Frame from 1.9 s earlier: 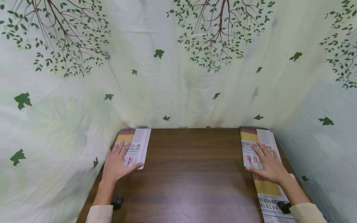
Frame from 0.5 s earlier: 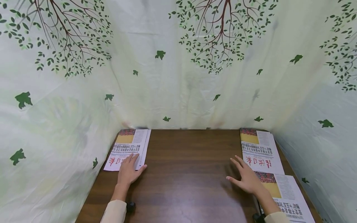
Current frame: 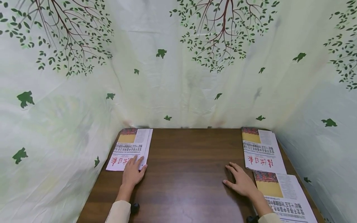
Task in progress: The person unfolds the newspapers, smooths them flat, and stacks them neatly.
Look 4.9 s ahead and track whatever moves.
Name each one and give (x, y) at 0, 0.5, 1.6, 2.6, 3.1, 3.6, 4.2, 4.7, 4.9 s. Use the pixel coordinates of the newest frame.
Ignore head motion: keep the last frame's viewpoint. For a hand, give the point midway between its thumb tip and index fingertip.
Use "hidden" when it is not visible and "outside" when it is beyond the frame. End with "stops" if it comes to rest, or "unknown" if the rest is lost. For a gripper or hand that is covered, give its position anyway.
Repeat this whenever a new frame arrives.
printed newspaper: (131, 149) (136, 151) (162, 157) (189, 166) (192, 169) (196, 171) stops
left hand: (140, 161) (146, 165) (173, 172) (199, 184) (199, 190) (203, 191) (195, 188) (180, 181) (173, 178)
right hand: (219, 173) (218, 173) (211, 175) (201, 183) (204, 184) (207, 187) (208, 186) stops

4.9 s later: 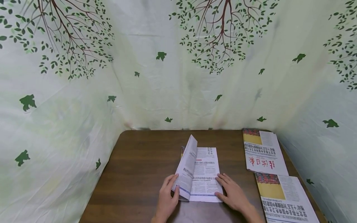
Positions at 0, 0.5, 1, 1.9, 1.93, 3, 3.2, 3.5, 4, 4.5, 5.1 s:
left hand: (173, 180) (164, 179) (159, 182) (153, 184) (153, 184) (150, 188) (150, 189) (148, 188) (152, 189) (156, 190) (158, 184)
right hand: (210, 185) (213, 185) (214, 185) (219, 184) (219, 185) (223, 185) (223, 186) (223, 187) (223, 188) (224, 188) (227, 185)

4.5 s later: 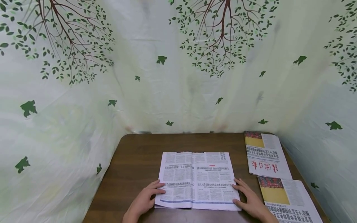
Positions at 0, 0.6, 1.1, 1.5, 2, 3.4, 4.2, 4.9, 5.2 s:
printed newspaper: (196, 179) (196, 179) (196, 179) (196, 179) (197, 183) (200, 187) (199, 186) (199, 178) (199, 177)
left hand: (157, 195) (159, 189) (155, 186) (155, 185) (152, 184) (154, 175) (154, 170) (156, 159) (157, 158)
right hand: (226, 192) (229, 189) (229, 188) (230, 185) (233, 180) (233, 177) (235, 171) (228, 166) (226, 165)

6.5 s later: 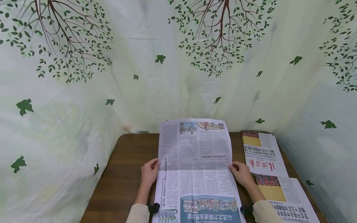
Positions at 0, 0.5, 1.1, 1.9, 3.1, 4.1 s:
left hand: (155, 160) (155, 161) (158, 165) (160, 171) (162, 173) (196, 186)
right hand: (224, 165) (224, 166) (225, 164) (223, 168) (228, 185) (229, 193)

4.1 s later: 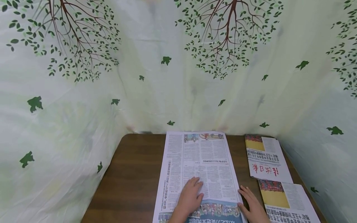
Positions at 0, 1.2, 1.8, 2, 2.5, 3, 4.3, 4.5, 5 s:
left hand: (199, 188) (227, 195) (226, 188) (227, 188) (222, 184) (220, 183) (207, 179) (204, 178) (195, 177)

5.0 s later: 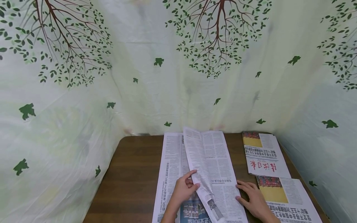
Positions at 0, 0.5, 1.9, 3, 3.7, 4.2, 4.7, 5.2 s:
printed newspaper: (197, 175) (198, 175) (192, 174) (183, 175) (179, 176) (175, 176) (171, 176) (170, 176)
left hand: (193, 177) (180, 176) (149, 184) (127, 189) (122, 191) (114, 193) (107, 194) (102, 193)

